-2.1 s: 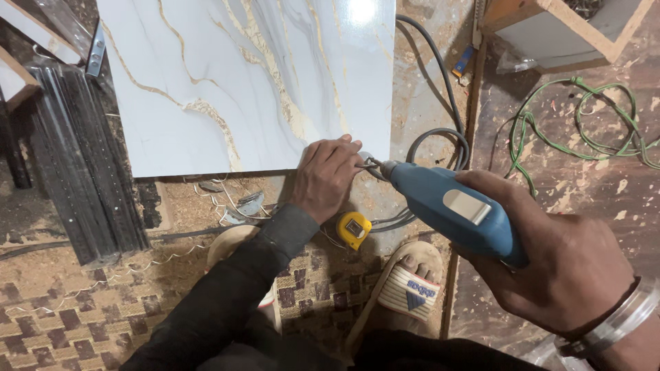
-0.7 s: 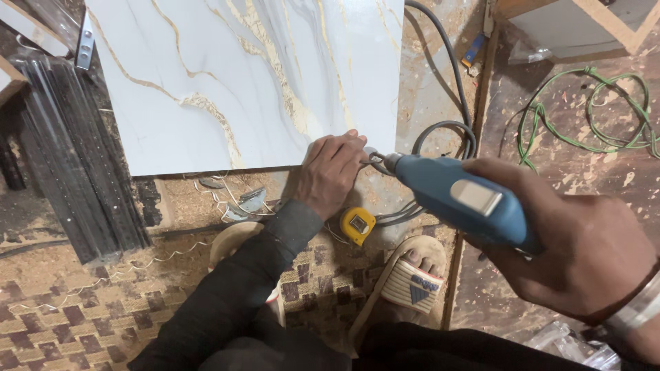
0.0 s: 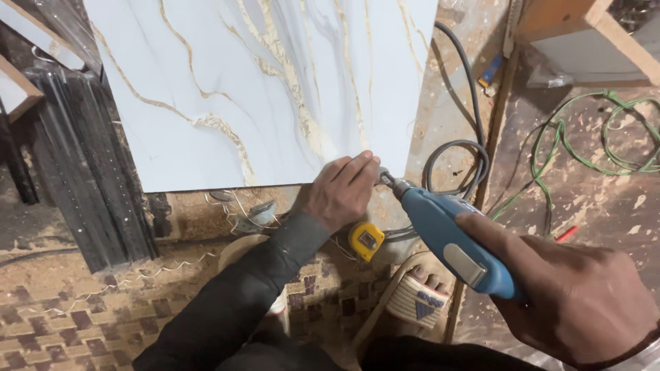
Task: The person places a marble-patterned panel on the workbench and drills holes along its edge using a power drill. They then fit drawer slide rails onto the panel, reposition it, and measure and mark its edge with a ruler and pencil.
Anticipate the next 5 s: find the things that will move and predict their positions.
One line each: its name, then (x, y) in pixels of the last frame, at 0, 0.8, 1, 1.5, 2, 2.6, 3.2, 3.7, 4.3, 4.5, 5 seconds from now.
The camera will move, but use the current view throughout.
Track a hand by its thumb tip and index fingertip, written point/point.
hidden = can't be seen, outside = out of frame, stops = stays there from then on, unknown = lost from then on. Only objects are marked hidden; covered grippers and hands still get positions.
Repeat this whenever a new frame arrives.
blue power drill: (454, 239) (451, 239) (457, 240) (503, 297) (496, 310) (522, 320) (522, 317) (516, 300) (465, 310) (485, 316) (549, 283)
left hand: (367, 177)/(372, 166) (369, 180)/(372, 167) (370, 182)/(373, 172) (323, 211)/(316, 196) (393, 208)/(393, 198) (460, 182)/(465, 180) (463, 186)/(472, 185) (441, 180)/(450, 174) (361, 223)/(365, 223) (367, 228)/(373, 223) (379, 197)/(406, 187)
right hand: (499, 289)/(469, 207) (491, 289)/(465, 213) (482, 284)/(467, 206) (494, 330)/(530, 289) (488, 338)/(506, 309) (509, 347)/(529, 322) (505, 340)/(533, 319) (502, 323)/(523, 296) (457, 346)/(491, 301) (475, 353)/(515, 306) (570, 339)/(595, 263)

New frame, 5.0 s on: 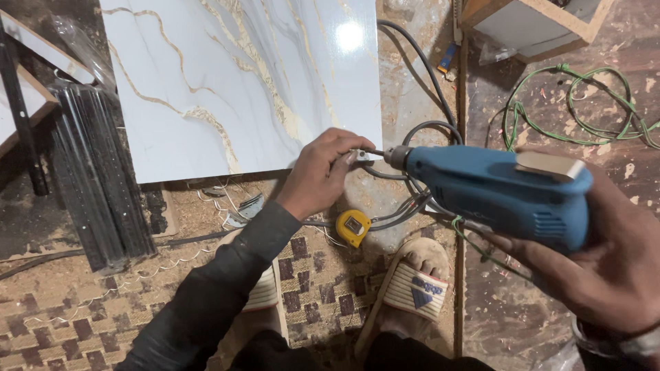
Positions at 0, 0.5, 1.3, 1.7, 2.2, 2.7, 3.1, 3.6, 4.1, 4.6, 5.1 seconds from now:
blue power drill: (495, 191) (449, 182) (429, 180) (415, 179) (423, 177) (417, 187) (416, 191) (411, 182) (491, 222) (515, 241) (509, 241)
left hand: (348, 160)/(370, 146) (329, 176)/(358, 154) (337, 162)/(342, 128) (340, 157)/(343, 130) (332, 145)/(339, 131) (336, 147)/(344, 134) (337, 145)/(343, 134) (335, 149)/(344, 137) (341, 168)/(347, 143) (335, 177)/(340, 150) (303, 182)/(304, 154)
right hand: (523, 240)/(530, 161) (472, 223)/(471, 134) (431, 222)/(436, 139) (432, 217)/(418, 137) (445, 216)/(427, 134) (457, 222)/(423, 148) (465, 218)/(419, 161) (458, 202)/(408, 143) (475, 251)/(502, 221) (523, 249)/(557, 236) (380, 164)/(386, 152)

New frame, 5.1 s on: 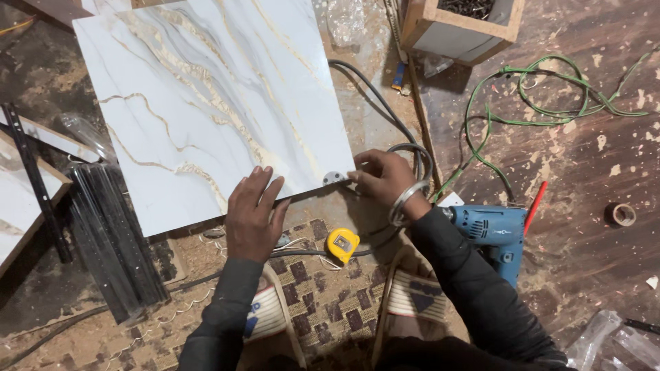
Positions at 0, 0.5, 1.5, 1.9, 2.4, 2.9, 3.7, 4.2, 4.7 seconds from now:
gold-veined marble panel with drawer slides: (217, 105) (217, 105) (217, 99) (216, 106) outside outside (112, 32) (108, 52) (71, 59)
left hand: (286, 203)/(281, 179) (287, 202)/(280, 177) (161, 187)/(114, 180) (121, 177)/(109, 159) outside outside outside (30, 138)/(36, 128) (49, 143)/(59, 154)
right hand: (355, 175)/(359, 163) (350, 184)/(357, 160) (347, 176)/(362, 150) (366, 152)/(364, 142) outside outside (336, 118)/(339, 86) (326, 114)/(309, 115) (307, 93)/(299, 99)

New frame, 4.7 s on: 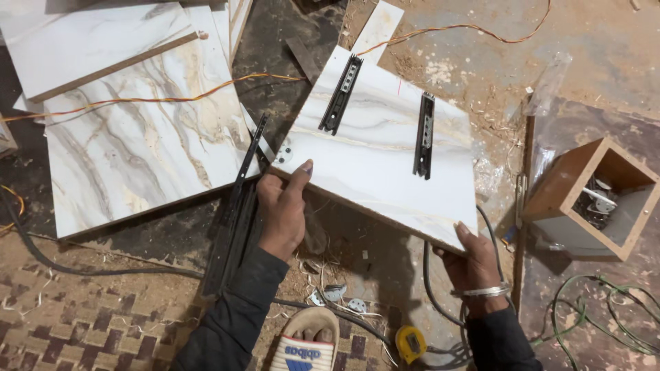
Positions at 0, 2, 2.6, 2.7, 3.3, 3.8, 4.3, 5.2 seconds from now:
gold-veined marble panel with drawer slides: (379, 144) outside outside outside outside outside hidden hidden
marble panel with cream and grey band: hidden hidden hidden hidden hidden outside outside (174, 9)
left hand: (308, 168)/(304, 176) outside outside outside (177, 256)/(183, 264) (230, 116)/(209, 94) (232, 112)/(204, 81) (230, 108)/(204, 79)
right hand: (463, 225)/(448, 224) (357, 298)/(352, 281) (368, 354)/(360, 332) (377, 342)/(364, 323) (401, 285)/(390, 263) (345, 153)/(347, 137) outside/(228, 5) outside

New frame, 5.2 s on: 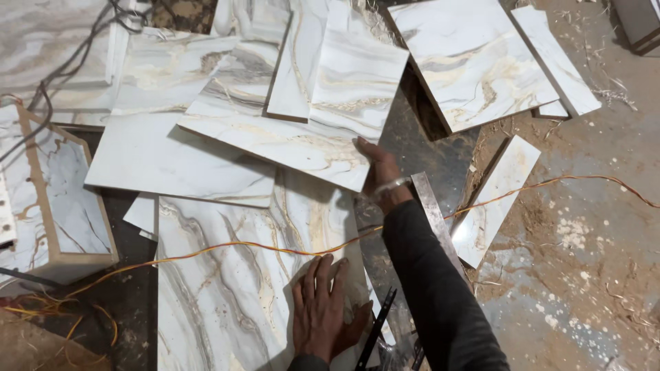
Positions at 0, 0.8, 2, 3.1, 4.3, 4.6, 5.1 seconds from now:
marble panel with cream and grey band: (294, 118) outside outside outside outside stops
left hand: (367, 302)/(342, 260) (361, 320)/(350, 289) outside outside outside outside outside
right hand: (359, 134)/(346, 135) outside outside outside outside outside outside

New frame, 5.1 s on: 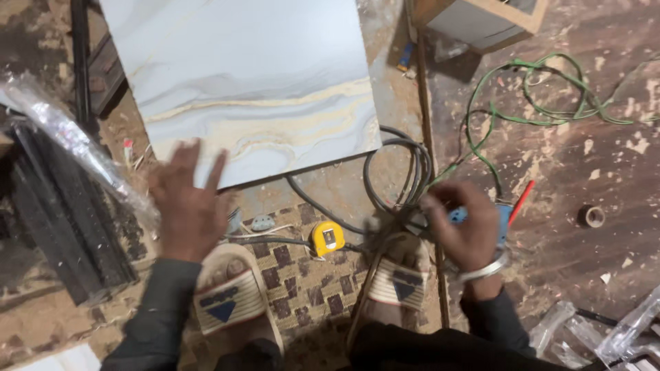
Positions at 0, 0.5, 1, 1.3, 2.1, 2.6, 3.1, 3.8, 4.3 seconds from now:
yellow tape measure: (328, 238) (323, 247) (313, 242) (304, 237) (170, 202) (161, 202) (152, 207) (152, 210) (157, 205)
red pencil: (521, 202) (521, 202) (521, 202) (521, 202) (521, 202) (521, 202) (521, 202) (521, 202) (524, 188)
left hand: (239, 197)/(230, 155) (332, 262)/(326, 221) (326, 253)/(322, 232) (320, 243)/(313, 222) (194, 196)/(185, 180) (181, 193)/(173, 185) (173, 197)/(165, 194) (172, 202)/(163, 200) (174, 196)/(168, 191)
right hand: (420, 201)/(429, 187) (346, 255)/(339, 219) (335, 239)/(331, 225) (331, 233)/(332, 232) (398, 126)/(403, 130) (399, 162)/(402, 154) (444, 193)/(454, 177) (496, 211)/(502, 208) (515, 193)/(527, 197)

